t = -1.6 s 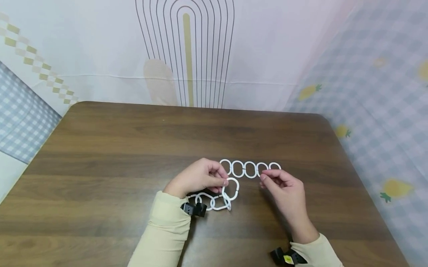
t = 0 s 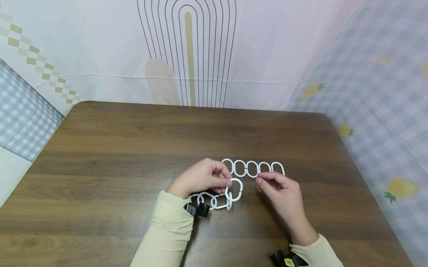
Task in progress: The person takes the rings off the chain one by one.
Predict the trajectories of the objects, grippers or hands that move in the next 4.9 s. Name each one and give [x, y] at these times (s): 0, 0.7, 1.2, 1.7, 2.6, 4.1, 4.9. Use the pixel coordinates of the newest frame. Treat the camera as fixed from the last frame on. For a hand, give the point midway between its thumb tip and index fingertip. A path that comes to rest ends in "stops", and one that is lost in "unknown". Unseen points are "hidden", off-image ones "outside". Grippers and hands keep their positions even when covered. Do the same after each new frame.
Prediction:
left hand: [232, 184] [233, 184] [234, 184] [235, 184] [237, 183] [241, 185] [237, 183]
right hand: [259, 179] [256, 181] [253, 183] [248, 186] [245, 190] [238, 197] [240, 197]

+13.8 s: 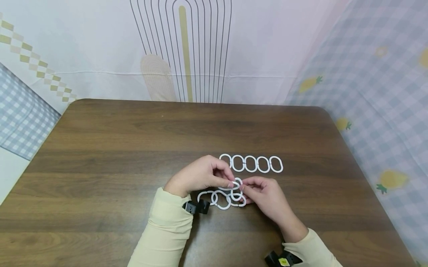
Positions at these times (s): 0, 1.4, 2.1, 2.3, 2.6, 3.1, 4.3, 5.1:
white plastic ring: [227, 184] [224, 184] [222, 177] [221, 174] [221, 172] [220, 166] [216, 161] [214, 159]
left hand: [234, 185] [231, 181] [227, 170] [225, 167] [223, 164] [221, 160] [214, 155] [212, 154]

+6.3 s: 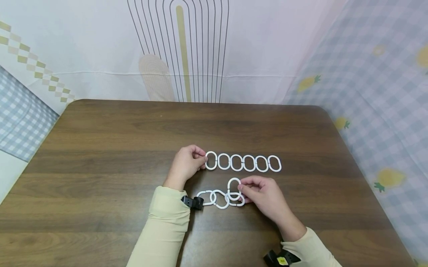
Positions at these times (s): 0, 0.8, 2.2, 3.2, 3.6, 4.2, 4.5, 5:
left hand: [208, 158] [208, 159] [213, 160] [230, 186] [230, 189] stops

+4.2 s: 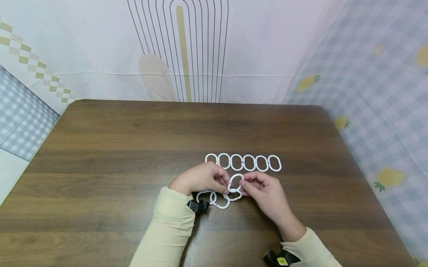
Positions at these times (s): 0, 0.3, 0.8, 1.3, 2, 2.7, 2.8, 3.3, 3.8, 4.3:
left hand: [229, 191] [229, 190] [228, 190] [227, 189] [225, 185] [224, 183] stops

